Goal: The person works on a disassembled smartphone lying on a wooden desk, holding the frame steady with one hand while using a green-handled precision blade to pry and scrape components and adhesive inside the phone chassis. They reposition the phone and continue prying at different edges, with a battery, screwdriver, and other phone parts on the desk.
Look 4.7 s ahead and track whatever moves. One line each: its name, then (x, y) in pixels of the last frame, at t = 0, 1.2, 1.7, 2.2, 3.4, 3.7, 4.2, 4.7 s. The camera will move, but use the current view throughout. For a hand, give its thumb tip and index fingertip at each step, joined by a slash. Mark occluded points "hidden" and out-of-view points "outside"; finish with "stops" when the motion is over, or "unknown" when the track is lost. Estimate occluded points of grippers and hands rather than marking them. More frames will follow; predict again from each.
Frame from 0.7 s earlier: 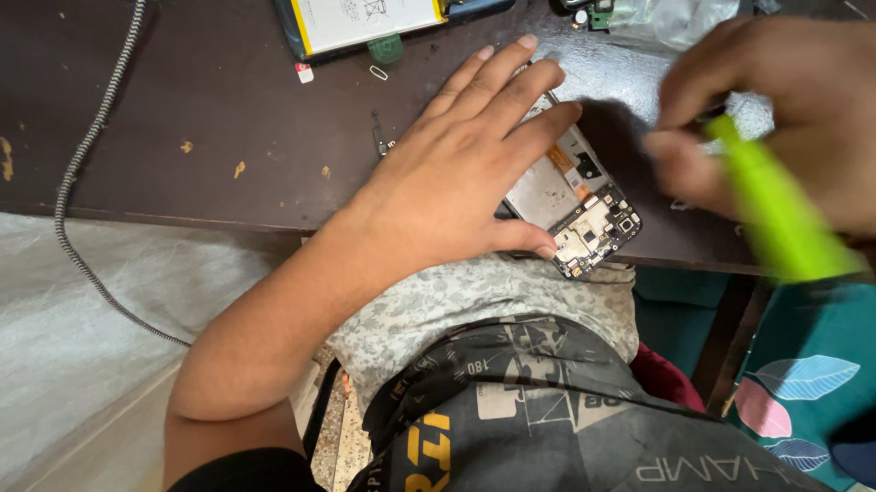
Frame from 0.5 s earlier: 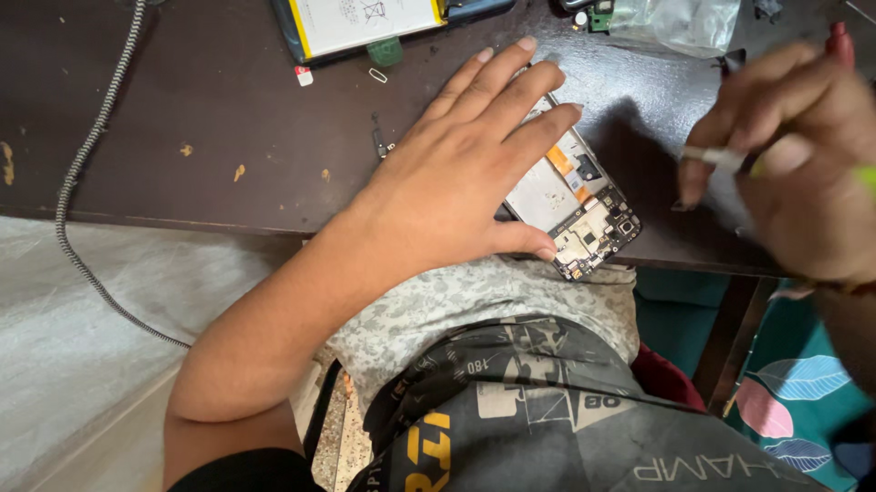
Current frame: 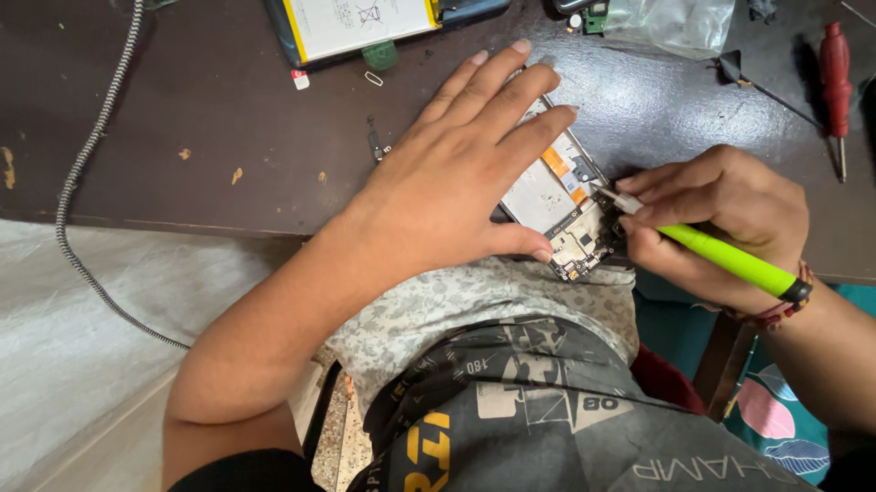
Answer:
green-handled precision blade: (704, 245) (645, 216) (613, 220) (598, 216) (793, 197) (745, 219) (705, 235) (729, 219)
right hand: (627, 222)/(646, 213) (618, 212)/(620, 196) (626, 220)/(618, 192) (619, 204)/(611, 181) (777, 182)/(778, 169) (659, 213)/(687, 200) (625, 220)/(643, 204) (649, 208)/(680, 191)

